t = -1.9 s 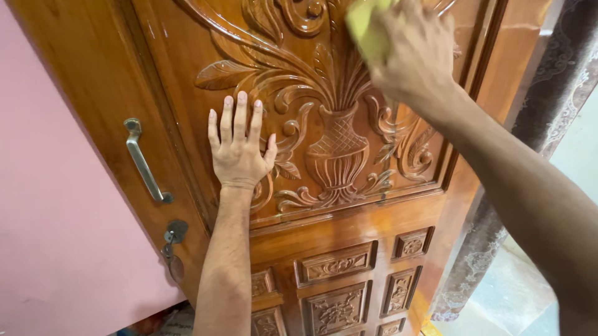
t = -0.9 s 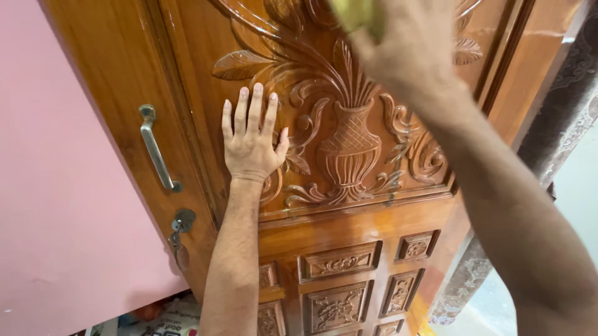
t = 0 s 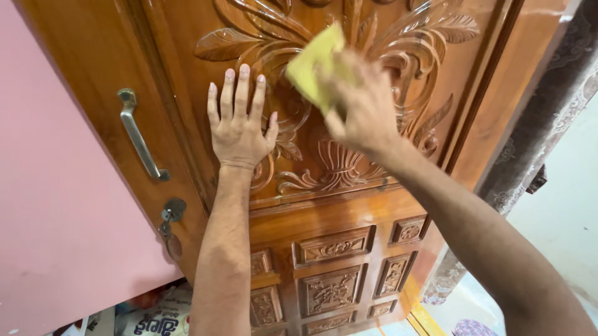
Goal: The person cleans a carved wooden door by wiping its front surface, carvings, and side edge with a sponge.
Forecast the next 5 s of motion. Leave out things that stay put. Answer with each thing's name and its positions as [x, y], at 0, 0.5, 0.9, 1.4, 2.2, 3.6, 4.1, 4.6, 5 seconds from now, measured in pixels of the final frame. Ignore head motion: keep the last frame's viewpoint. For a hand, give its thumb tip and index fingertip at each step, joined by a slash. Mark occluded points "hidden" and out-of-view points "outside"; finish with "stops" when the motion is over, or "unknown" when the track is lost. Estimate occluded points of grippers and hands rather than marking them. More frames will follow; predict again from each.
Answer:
yellow sponge: [320, 69] [417, 46] [412, 41] [484, 15] [350, 97] [265, 121] [203, 79] [292, 102] [348, 115]
left hand: [272, 113]/[261, 76] [272, 113]/[262, 77] [272, 112]/[263, 77] [271, 113]/[262, 78] [272, 112]/[262, 77] [216, 117]/[214, 85] [197, 114]/[170, 87] [200, 121]/[166, 90] [204, 121]/[179, 91]
right hand: [340, 98]/[326, 58] [414, 64]/[425, 14] [402, 57]/[415, 16] [461, 40]/outside [363, 126]/[357, 95] [280, 138]/[249, 111] [234, 103]/[201, 66] unknown

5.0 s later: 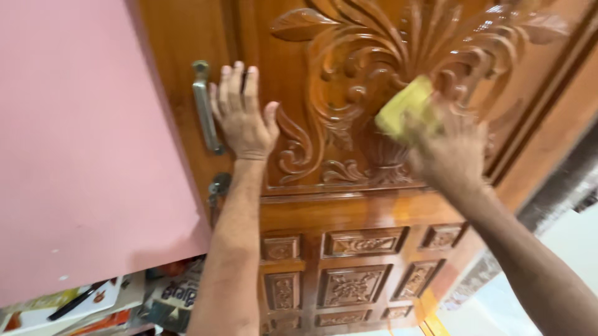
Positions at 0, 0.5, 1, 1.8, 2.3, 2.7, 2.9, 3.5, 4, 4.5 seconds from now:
yellow sponge: [411, 112] [369, 128] [464, 75] [472, 104] [446, 107] [494, 102] [432, 141] [432, 126] [515, 117] [368, 159]
left hand: [273, 101]/[252, 68] [269, 92]/[248, 67] [265, 94]/[256, 67] [260, 92]/[252, 67] [262, 88]/[251, 61] [258, 87]/[248, 61] stops
right hand: [414, 147]/[402, 123] [371, 163]/[367, 122] [441, 110]/[463, 74] [458, 115]/[490, 86] [431, 122]/[465, 87] [466, 119]/[501, 87] [429, 171]/[434, 136] [428, 155]/[431, 121] [486, 138]/[514, 108] [357, 184]/[369, 153]

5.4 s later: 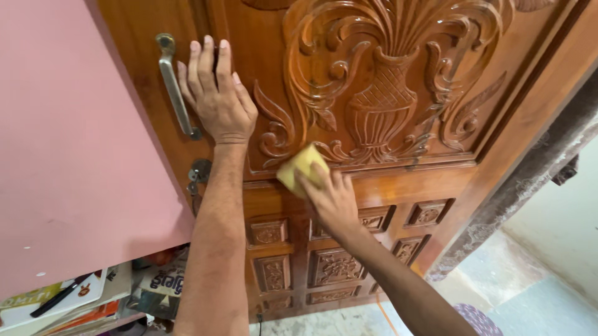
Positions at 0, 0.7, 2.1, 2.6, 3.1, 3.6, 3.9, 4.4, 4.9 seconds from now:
yellow sponge: [306, 173] [294, 176] [443, 140] [493, 151] [406, 158] [517, 85] [469, 130] [463, 77] [554, 36]
left hand: [233, 73]/[224, 42] [222, 85]/[227, 46] [342, 102]/[331, 63] [378, 120]/[368, 77] stops
right hand: [307, 192]/[300, 164] [302, 192]/[281, 171] [427, 164]/[439, 135] [479, 156]/[512, 135] [396, 186]/[409, 155] [493, 98]/[558, 68] [454, 149]/[483, 113] [446, 102]/[479, 56] [520, 66]/[557, 18]

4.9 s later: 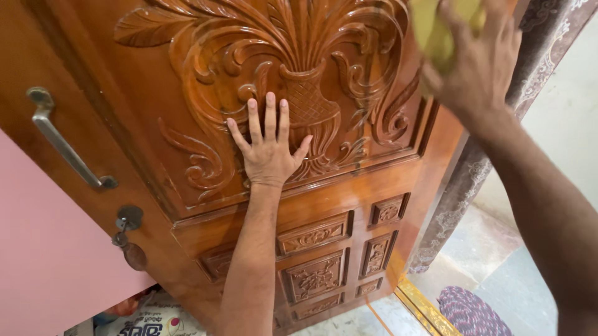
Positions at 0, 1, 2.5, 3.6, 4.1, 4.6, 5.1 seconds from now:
yellow sponge: [445, 32] [444, 20] [450, 93] [339, 181] [373, 168] [375, 152] [388, 113]
right hand: [425, 63]/[442, 15] [442, 31]/outside [456, 128]/[448, 89] [343, 208]/[338, 175] [361, 190]/[367, 161] [362, 173]/[377, 141] [359, 133]/[394, 98]

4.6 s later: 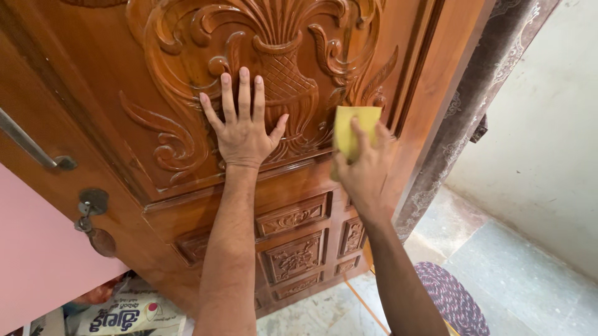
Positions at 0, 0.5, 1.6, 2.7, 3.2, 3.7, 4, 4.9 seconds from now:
yellow sponge: [355, 136] [368, 96] [351, 55] [385, 50] [370, 32] [337, 82] [354, 109] outside
right hand: [341, 157]/[357, 125] [338, 116]/[374, 79] [329, 81]/[362, 31] [355, 76]/[419, 26] [356, 59]/[412, 10] [337, 122]/[335, 78] [354, 133]/[339, 111] outside

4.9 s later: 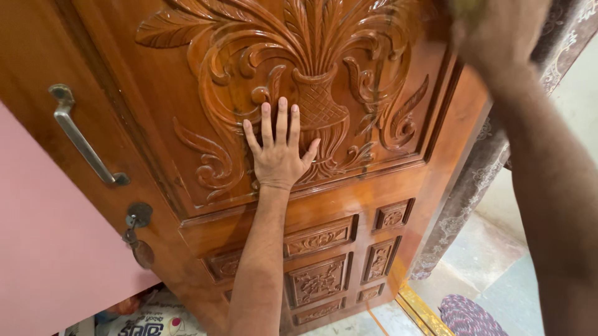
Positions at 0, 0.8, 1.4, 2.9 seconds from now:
yellow sponge: [469, 9] [534, 63] [438, 138] [385, 186]
left hand: [317, 137]/[295, 105] [318, 137]/[298, 104] [318, 136]/[296, 103] [270, 246]/[258, 228]
right hand: [466, 10]/outside [506, 101]/[515, 74] [444, 159]/[440, 138] [366, 194]/[390, 172]

